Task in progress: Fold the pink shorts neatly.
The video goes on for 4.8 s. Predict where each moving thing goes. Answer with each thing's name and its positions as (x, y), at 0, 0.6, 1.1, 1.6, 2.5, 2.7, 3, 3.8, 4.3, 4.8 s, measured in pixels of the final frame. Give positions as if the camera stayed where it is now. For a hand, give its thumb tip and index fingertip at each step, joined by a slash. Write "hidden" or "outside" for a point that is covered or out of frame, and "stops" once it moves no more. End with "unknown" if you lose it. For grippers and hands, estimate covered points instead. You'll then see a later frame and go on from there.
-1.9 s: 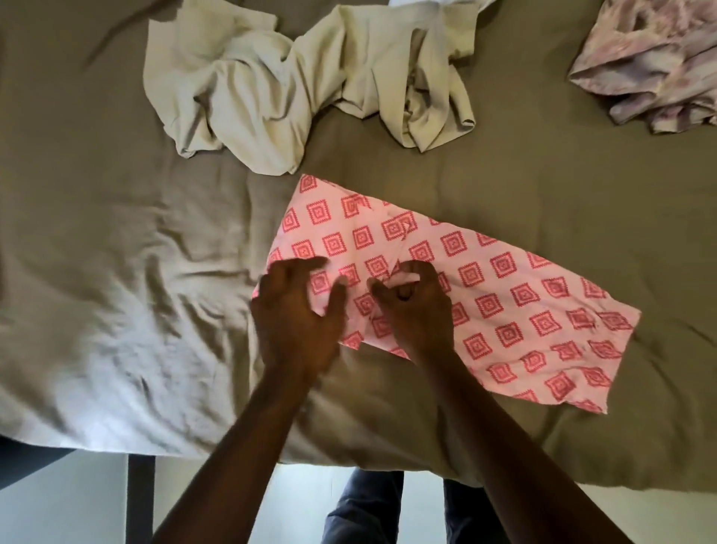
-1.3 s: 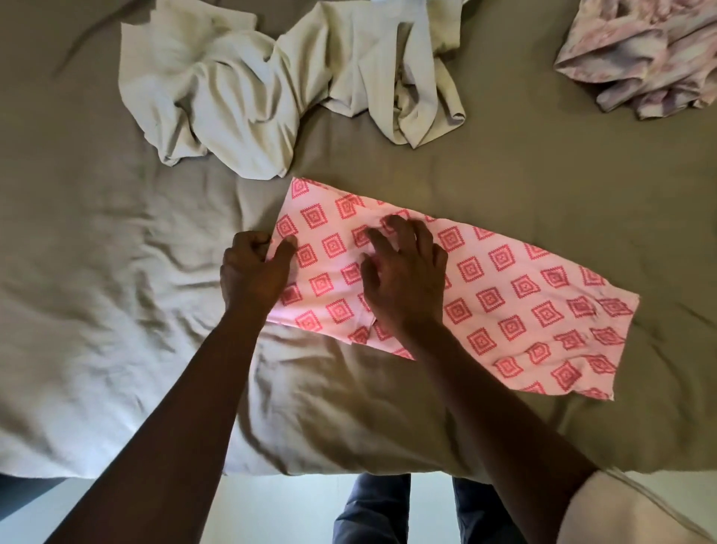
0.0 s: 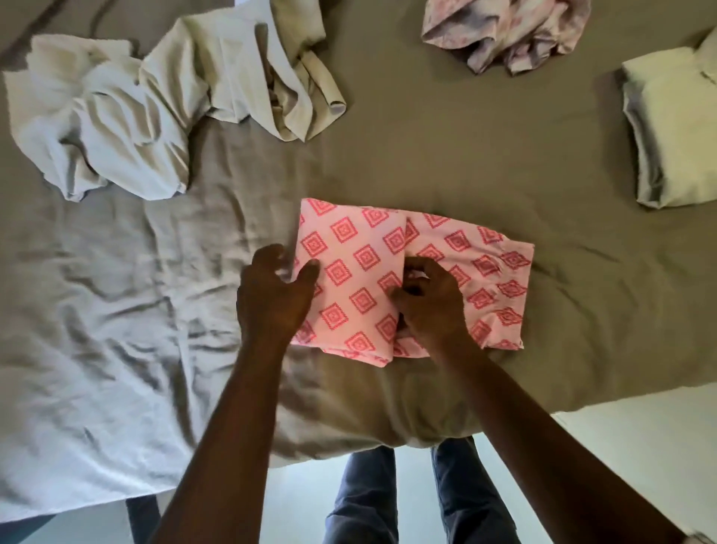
pink diamond-patterned garment: (392, 280) (450, 251) (436, 290) (526, 276) outside outside outside hidden hidden hidden
pink floral shorts: (506, 25) (506, 25) (506, 25) (506, 25) (506, 25) (506, 25) (506, 25) outside (462, 10) (540, 6)
left hand: (322, 263)/(285, 248) (490, 282)/(462, 232) (458, 290)/(422, 275) (573, 258)/(556, 235) outside outside (628, 156)/(582, 129) (395, 145)/(354, 111) (397, 139)/(354, 107) outside
right hand: (390, 286)/(398, 264) (535, 272)/(527, 277) (497, 278)/(499, 285) (642, 272)/(611, 255) outside outside outside outside (462, 51)/(448, 4) outside

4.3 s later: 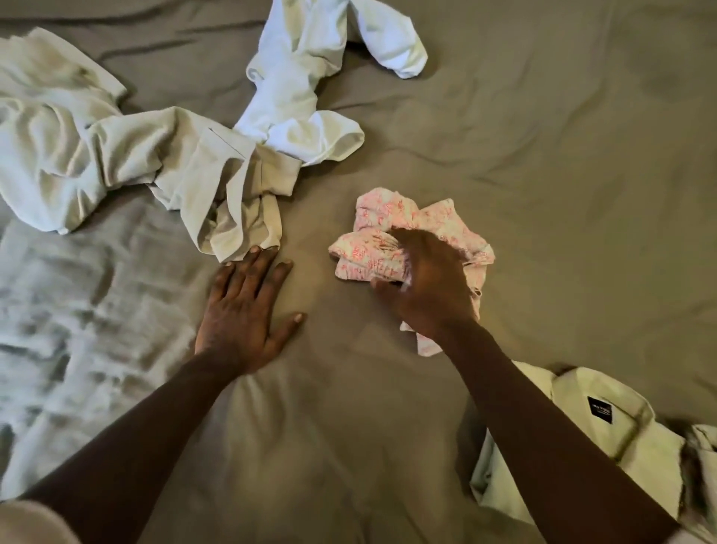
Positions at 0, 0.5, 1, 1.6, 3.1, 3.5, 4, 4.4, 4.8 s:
pink floral shorts: (409, 241) (416, 310) hidden hidden hidden hidden hidden hidden hidden
left hand: (299, 310)/(281, 259) (387, 307)/(356, 189) unknown
right hand: (381, 280)/(390, 238) (424, 269)/(417, 220) unknown

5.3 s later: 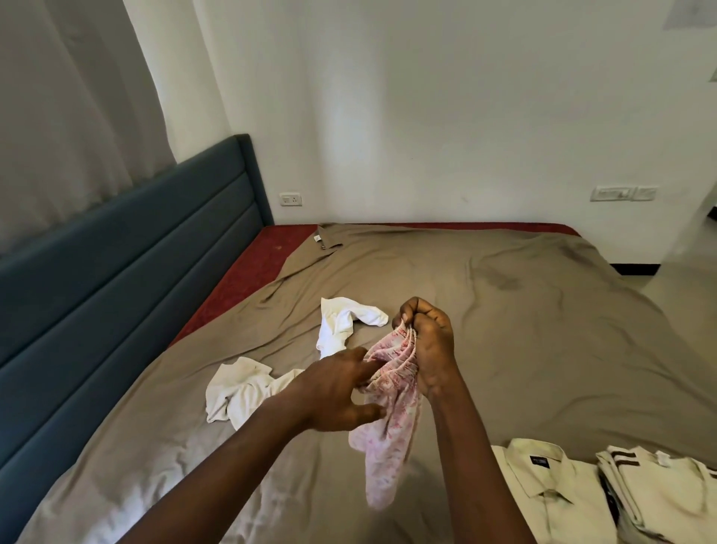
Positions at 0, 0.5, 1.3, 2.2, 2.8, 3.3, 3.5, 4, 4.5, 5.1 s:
pink floral shorts: (390, 413) (368, 401) (318, 391) (333, 378) (328, 377) (321, 379) (309, 374) (286, 400) (278, 362) (295, 510)
left hand: (389, 410)/(378, 381) (355, 362)/(348, 346) (332, 325)/(309, 317) (290, 448)/(275, 448) (288, 416)/(298, 405) (249, 375)/(250, 371) (234, 363)/(234, 354) (199, 379)/(203, 376) (191, 355)/(198, 355) outside
right hand: (409, 331)/(405, 326) (422, 328)/(411, 324) (315, 304)/(329, 320) (406, 291)/(392, 320) (397, 266)/(388, 298) (387, 283)/(392, 315) (380, 295)/(393, 316) (375, 369)/(370, 362) (353, 366)/(352, 355) outside

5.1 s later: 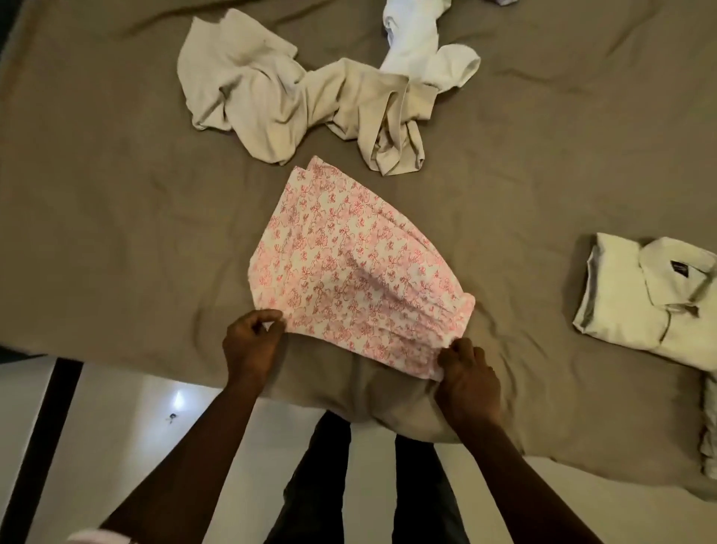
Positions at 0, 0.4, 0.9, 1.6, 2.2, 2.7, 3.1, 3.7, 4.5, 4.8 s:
pink floral shorts: (356, 275) (354, 267) (358, 268) (366, 251) (361, 259) (384, 260) (391, 250) (392, 262) (388, 263) (422, 284)
left hand: (283, 321)/(282, 317) (279, 310)/(263, 302) (287, 283)/(268, 282) (260, 244)/(246, 239) (291, 171)/(292, 168) (319, 149)/(314, 151) (283, 187)/(281, 197) (296, 213)/(293, 220) (351, 225)/(354, 201) (443, 341)/(450, 300)
right hand: (444, 400)/(445, 369) (400, 344)/(420, 323) (365, 357)/(358, 340) (391, 308)/(391, 286) (447, 258)/(459, 255) (483, 279)/(483, 274) (357, 276)/(356, 254) (324, 278)/(326, 247) (434, 250)/(420, 247) (484, 281)/(454, 280)

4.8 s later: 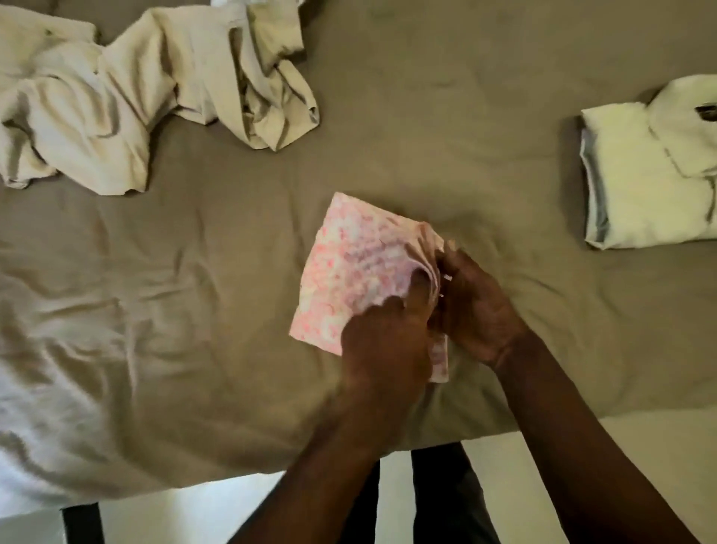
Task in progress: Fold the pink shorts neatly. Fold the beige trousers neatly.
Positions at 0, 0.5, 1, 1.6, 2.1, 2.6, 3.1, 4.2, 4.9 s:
pink floral shorts: (370, 275) (395, 286) (391, 286) (395, 292) (386, 293) (408, 304) outside hidden hidden
beige trousers: (140, 90) (140, 90) (140, 90) (140, 90) (140, 90) (140, 90) (140, 90) (140, 90) (153, 100)
left hand: (423, 338)/(413, 282) (376, 363)/(375, 318) (396, 383)/(409, 362) (354, 303)/(323, 261) (343, 275)/(317, 260) (420, 277)/(415, 251) outside (474, 156)/(447, 126) (178, 193)/(126, 167)
right hand: (445, 244)/(411, 253) (435, 286)/(463, 273) (441, 342)/(484, 293) (429, 375)/(449, 321) (467, 285)/(465, 285) (468, 270)/(433, 278) outside (664, 169)/(675, 130) (228, 95)/(241, 91)

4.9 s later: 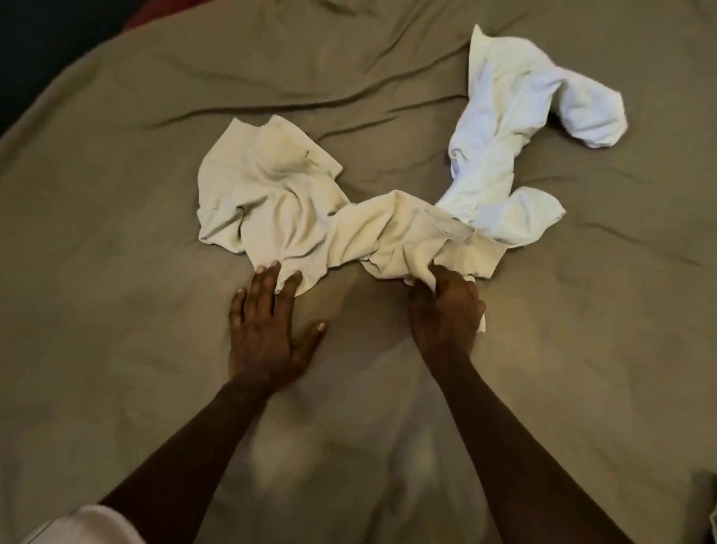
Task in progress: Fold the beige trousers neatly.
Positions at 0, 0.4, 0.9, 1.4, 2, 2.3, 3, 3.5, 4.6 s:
beige trousers: (342, 230) (386, 230) (594, 200) hidden hidden hidden hidden hidden hidden
left hand: (319, 322)/(293, 277) (258, 227)/(254, 233) unknown
right hand: (416, 282)/(424, 278) (604, 190)/(588, 168) unknown

